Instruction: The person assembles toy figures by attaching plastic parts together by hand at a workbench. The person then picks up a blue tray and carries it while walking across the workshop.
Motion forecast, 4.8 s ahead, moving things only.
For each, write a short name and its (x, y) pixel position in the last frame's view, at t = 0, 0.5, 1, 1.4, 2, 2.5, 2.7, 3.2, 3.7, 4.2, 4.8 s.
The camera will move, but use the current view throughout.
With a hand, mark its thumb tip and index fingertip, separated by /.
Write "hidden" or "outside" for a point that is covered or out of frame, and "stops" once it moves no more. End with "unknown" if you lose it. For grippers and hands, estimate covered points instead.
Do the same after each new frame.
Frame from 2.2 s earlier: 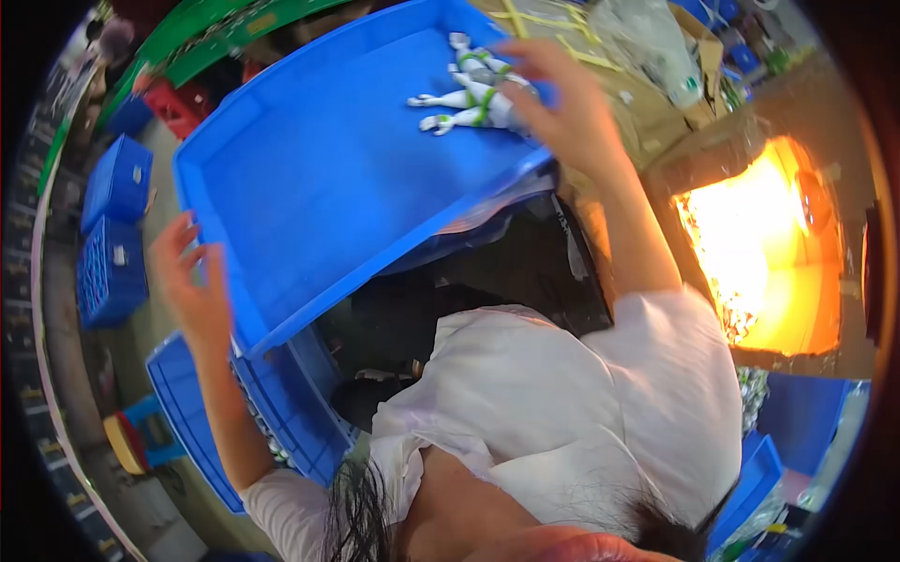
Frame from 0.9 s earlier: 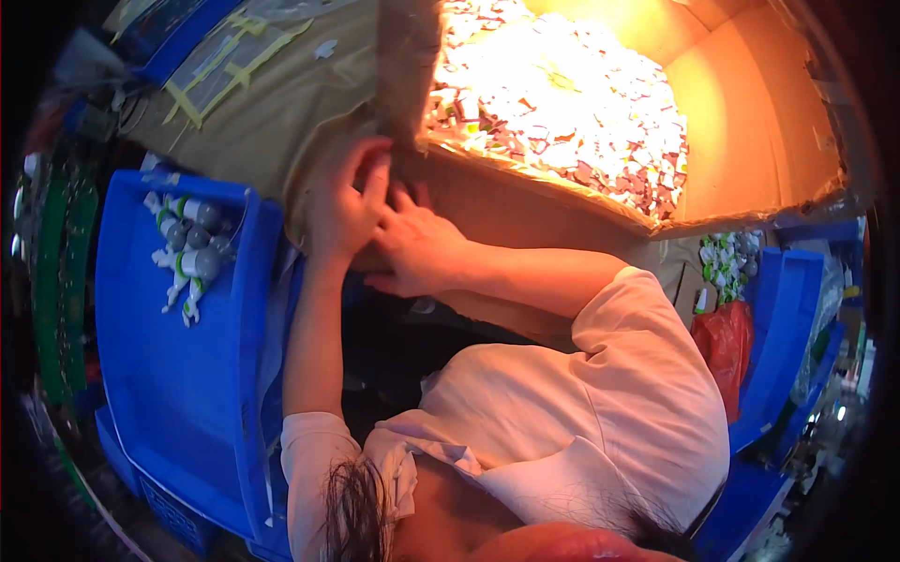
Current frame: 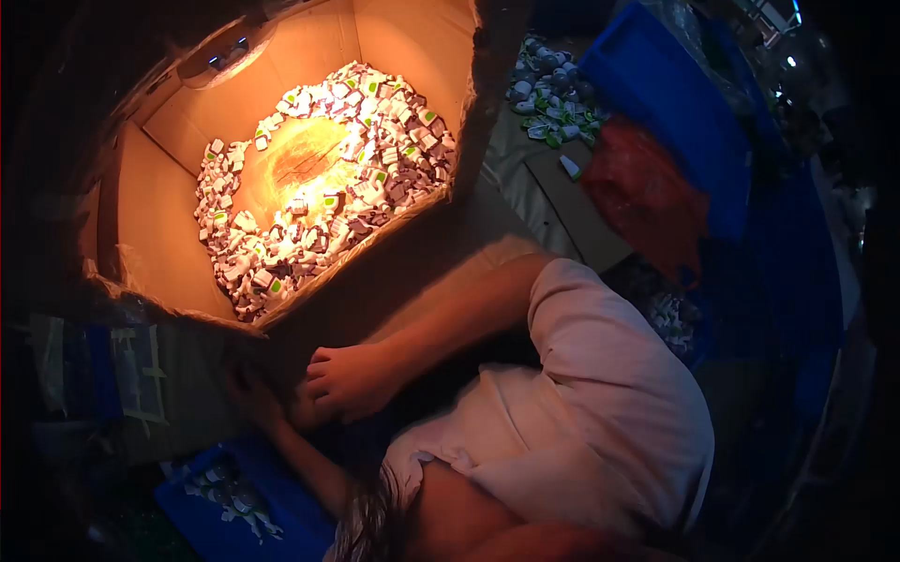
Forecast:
gray and white ball-jointed toy limb with cord: hidden hidden hidden (588, 60) (552, 167) (558, 171) (557, 179) (537, 215) (561, 199) (493, 213) (405, 283)
gray and white ball-jointed toy limb with cord: hidden hidden hidden hidden (516, 210) (527, 193) (535, 213) stops
white and green inner shell half with sockets: hidden hidden hidden hidden hidden hidden (507, 188) (512, 215) (482, 228) (443, 244) (375, 326)
left hand: (243, 363)/(236, 358) (249, 365)/(233, 359) (247, 369)/(235, 367) (250, 374)/(236, 365) (530, 229)/(491, 187) (530, 189)/(514, 151) (529, 210)/(508, 186) (497, 228)/(494, 201) (506, 192)/(506, 170) (434, 241)/(455, 227) (353, 315)/(374, 302)
right hand: (353, 419)/(328, 403) (529, 58)/(532, 29) (517, 72)/(523, 63) (568, 65)/(570, 55) (564, 165)/(557, 147) (571, 175)/(559, 152) (576, 184)/(557, 163) (538, 221)/(533, 196) (562, 210)/(557, 183) (504, 226)/(493, 191) (417, 289)/(395, 256)

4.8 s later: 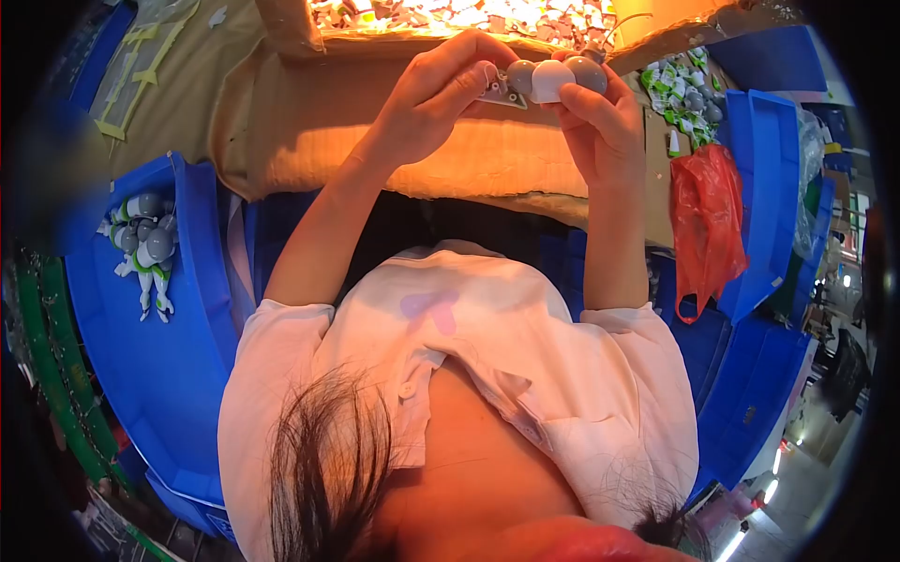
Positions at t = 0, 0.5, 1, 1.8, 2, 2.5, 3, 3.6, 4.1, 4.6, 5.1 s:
gray and white ball-jointed toy limb with cord: (554, 80) (534, 82) (519, 138) (507, 160) (495, 152) (475, 153) (475, 152) (464, 113) (430, 95) (469, 109) (533, 138)
white and green inner shell half with sockets: (499, 90) (493, 42) (535, 77) (517, 92) (512, 88) (490, 86) (489, 101) (457, 55) (423, 34) (466, 47) (538, 81)
white and purple toy claw piece: hidden hidden hidden hidden hidden hidden hidden hidden outside outside (559, 41)
left hand: (490, 59)/(517, 68) (511, 48)/(515, 34) (535, 84)/(563, 75) (521, 106)/(539, 113) (518, 100)/(539, 101) (506, 101)/(515, 113) (500, 106)/(515, 104) (468, 62)/(489, 52) (428, 41)/(455, 33) (479, 56)/(502, 51) (555, 92)/(566, 91)
right hand: (569, 91)/(560, 53) (535, 94)/(529, 71) (570, 104)/(566, 63) (533, 92)/(537, 80) (546, 89)/(541, 83) (537, 91)/(529, 88) unknown

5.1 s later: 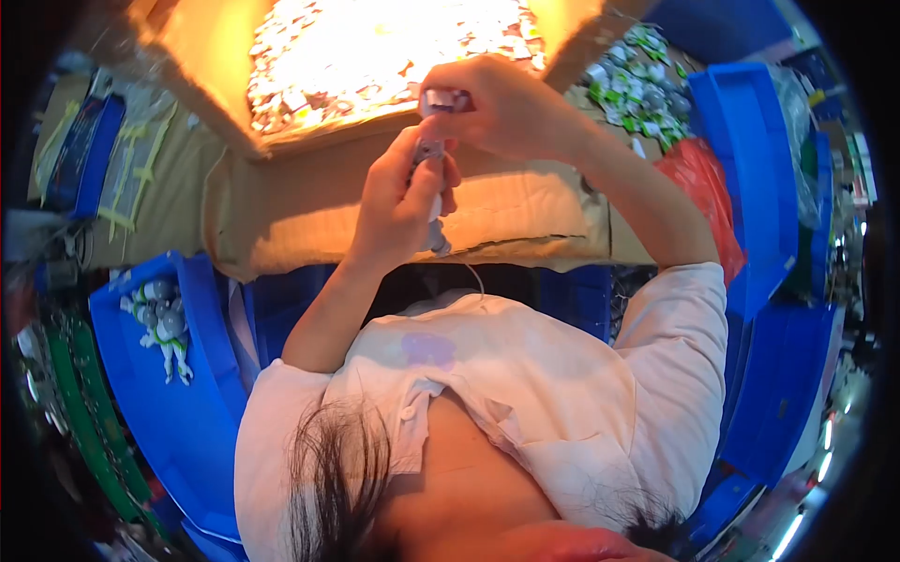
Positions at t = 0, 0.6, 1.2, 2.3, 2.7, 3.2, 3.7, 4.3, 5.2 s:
gray and white ball-jointed toy limb with cord: (433, 208) (477, 192) (444, 196) (436, 189) (425, 210) (438, 294) (496, 251) hidden hidden
gray and white ball-jointed toy limb with cord: (597, 163) (597, 163) (597, 163) (597, 163) (597, 163) (597, 163) (597, 163) (660, 160) (567, 180)
white and green inner shell half with sockets: (427, 152) (481, 135) (443, 138) (413, 141) hidden hidden hidden hidden hidden
white and purple toy claw piece: (443, 103) (492, 90) (451, 94) (406, 87) (419, 92) (509, 158) (575, 219) hidden hidden
white cover shell with green stripe: hidden hidden hidden (423, 141) (406, 157) (481, 198) (543, 236) hidden hidden
left hand: (443, 159)/(460, 151) (489, 144)/(505, 139) (446, 144)/(473, 135) (367, 127)/(449, 140) (429, 156)/(446, 143) (503, 263)/(499, 291) (566, 223)/(550, 255) (612, 148)/(605, 103) (519, 120)/(562, 130)
right hand: (432, 127)/(438, 112) (602, 92)/(593, 83) (624, 89)/(617, 79) (455, 152)/(440, 145) (461, 172)/(440, 159) (585, 267)/(558, 290) (594, 244)/(597, 225) (658, 171)/(671, 156) (574, 206)/(583, 167)

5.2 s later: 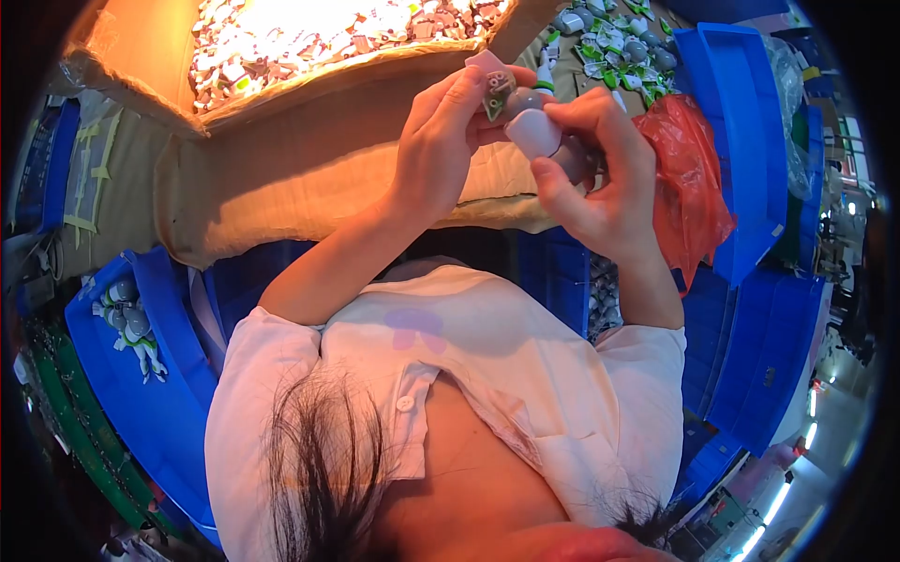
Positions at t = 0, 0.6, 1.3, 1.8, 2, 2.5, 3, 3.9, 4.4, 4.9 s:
gray and white ball-jointed toy limb with cord: (534, 132) (473, 188) (436, 197) (333, 188) (271, 169) (261, 180) (316, 199) (414, 195) (470, 162) (465, 165)
white and green inner shell half with sockets: (492, 84) (486, 116) (441, 100) (325, 117) (252, 109) (242, 114) (305, 117) (410, 118) (480, 99) (480, 102)
white and purple toy claw piece: hidden hidden hidden hidden hidden hidden hidden (443, 55) (502, 57) (502, 62)
left hand: (470, 62)/(526, 74) (497, 113)/(530, 105) (450, 116)/(471, 113) (339, 121)/(365, 123) (256, 113)/(286, 94) (243, 125)/(274, 97) (322, 123)/(354, 126) (419, 135)/(444, 125) (488, 110)/(506, 106) (486, 115)/(501, 114)
right hand: (543, 163)/(553, 116) (515, 116)/(515, 90) (467, 96)/(469, 85) (382, 108)/(350, 109) (335, 13)/(329, 12) (258, 10)/(250, 13) (380, 95)/(304, 109) (437, 87)/(431, 71) (586, 48)/(584, 38) (549, 41)/(541, 26)

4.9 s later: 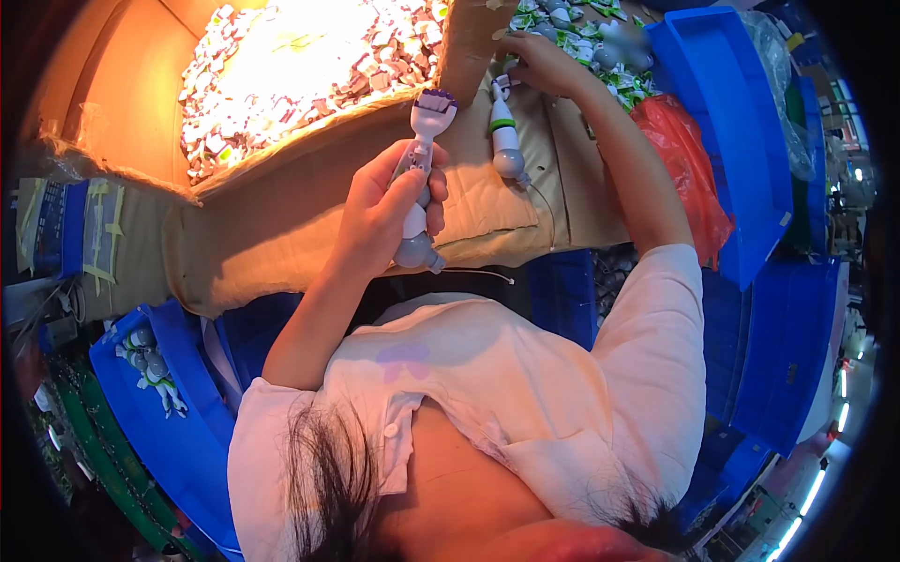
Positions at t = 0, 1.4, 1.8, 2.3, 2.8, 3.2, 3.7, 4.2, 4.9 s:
gray and white ball-jointed toy limb with cord: (413, 221) (371, 229) (366, 204) (451, 239) (473, 196) (527, 129) (537, 131) stops
gray and white ball-jointed toy limb with cord: hidden hidden hidden (649, 65) (649, 65) (627, 44) (617, 111) (504, 161) (390, 174)
white and green inner shell half with sockets: (418, 157) (306, 190) hidden hidden hidden hidden hidden hidden hidden
white and purple toy claw piece: (433, 112) (301, 125) (350, 140) (537, 227) (530, 121) (512, 79) hidden hidden hidden
white cover shell with green stripe: hidden (327, 201) (331, 204) (472, 244) (500, 168) (521, 109) hidden hidden hidden
white and green inner shell half with sockets: hidden hidden hidden hidden hidden hidden (521, 106) (405, 119) (335, 136)
left hand: (424, 170)/(442, 164) (266, 189)/(341, 167) (354, 212)/(359, 195) (495, 274)/(488, 258) (516, 139)/(523, 166) (529, 129)/(510, 83) (566, 138)/(527, 63) (384, 119)/(440, 101) (312, 149)/(372, 106)
right hand: (510, 66)/(501, 52) (359, 220)/(321, 193) (386, 205)/(352, 174) (552, 200)/(510, 156) (598, 105)/(601, 59) (627, 48)/(633, 48) (650, 111)/(621, 94) (544, 128)/(499, 146) (438, 137)/(401, 172)

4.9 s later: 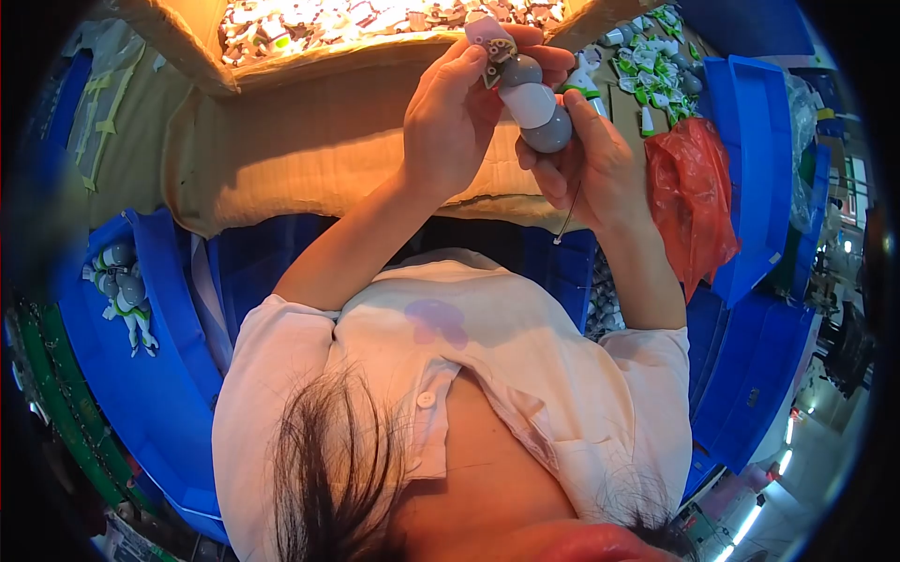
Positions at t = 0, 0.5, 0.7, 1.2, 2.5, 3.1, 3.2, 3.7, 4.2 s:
gray and white ball-jointed toy limb with cord: (530, 104) (483, 134) (497, 162) (493, 185) (226, 148) (272, 151) (298, 147) (420, 154) (452, 188)
white and green inner shell half with sockets: (492, 45) (486, 55) (504, 81) (494, 96) (222, 81) (271, 73) (298, 66) (429, 67) (473, 98)
white and purple toy claw piece: hidden hidden hidden hidden hidden hidden outside (456, 3) (509, 33)
left hand: (468, 46)/(536, 34) (490, 74)/(527, 54) (514, 103)/(548, 96) (518, 118)/(537, 112) (222, 83)/(251, 65) (274, 81)/(310, 65) (302, 75)/(339, 61) (444, 74)/(469, 83) (484, 111)/(508, 119)
right hand: (580, 89)/(523, 108) (569, 107)/(579, 50) (528, 103)/(527, 77) (516, 111)/(546, 107) outside outside outside (446, 27)/(441, 8) (502, 55)/(492, 45)

